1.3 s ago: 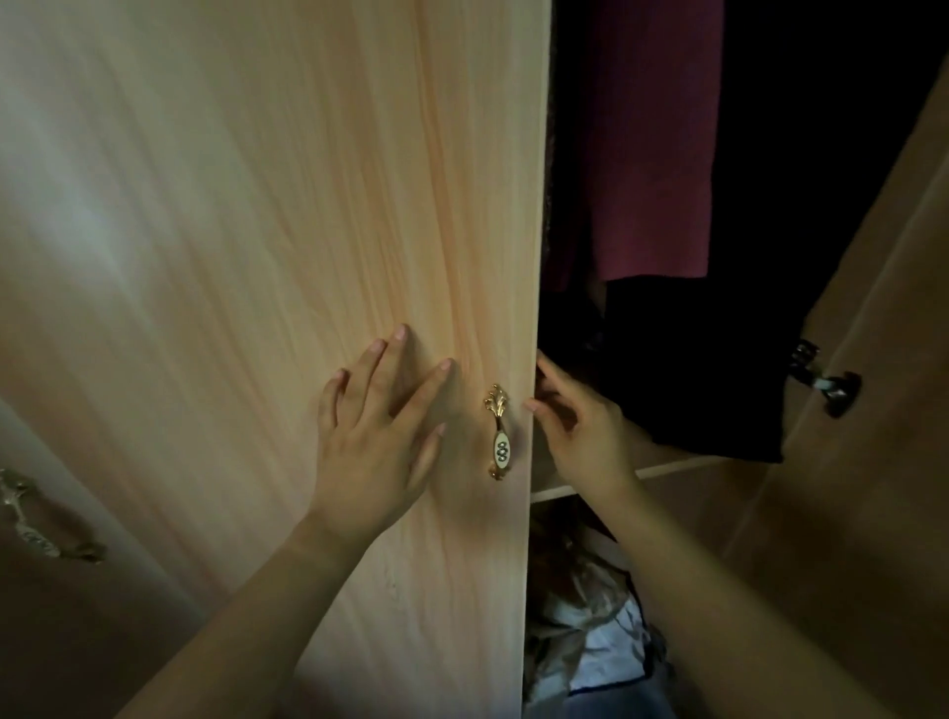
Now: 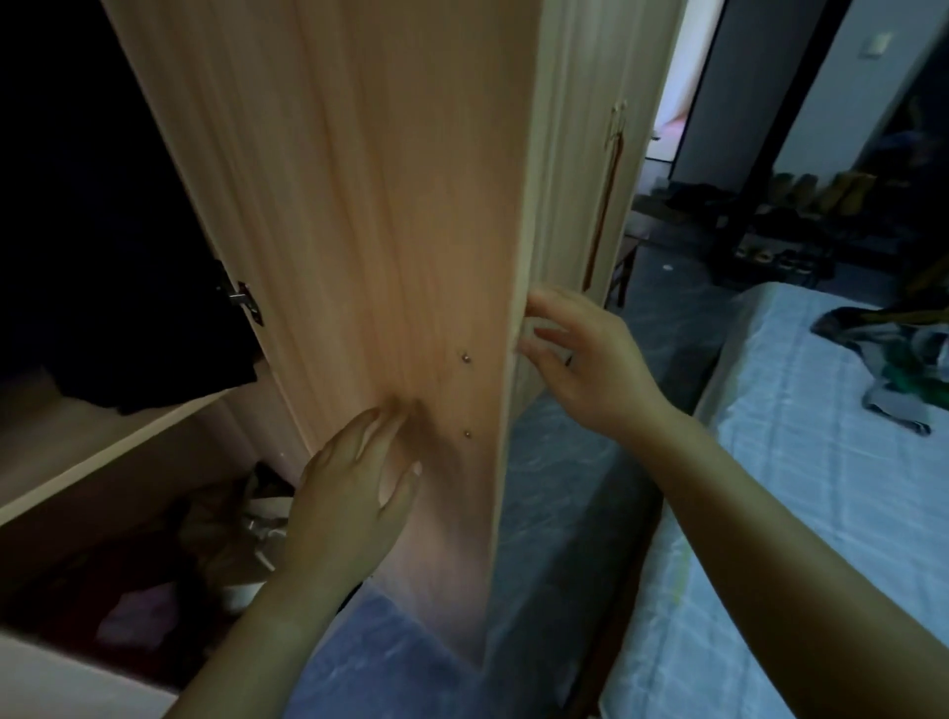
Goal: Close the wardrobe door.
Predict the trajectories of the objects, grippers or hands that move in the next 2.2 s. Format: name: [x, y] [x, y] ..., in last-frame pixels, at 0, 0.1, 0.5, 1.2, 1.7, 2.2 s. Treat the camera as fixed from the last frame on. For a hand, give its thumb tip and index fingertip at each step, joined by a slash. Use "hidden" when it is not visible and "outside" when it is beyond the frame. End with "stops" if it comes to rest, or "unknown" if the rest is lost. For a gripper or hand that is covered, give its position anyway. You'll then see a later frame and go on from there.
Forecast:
light wood wardrobe door with metal handle: [393, 282] [399, 277] [351, 312] outside outside outside
left hand: [417, 465]/[400, 417] [425, 463]/[403, 414] [423, 497]/[388, 435] outside outside outside
right hand: [523, 336]/[505, 288] [527, 346]/[516, 281] [458, 379]/[449, 322] outside outside outside

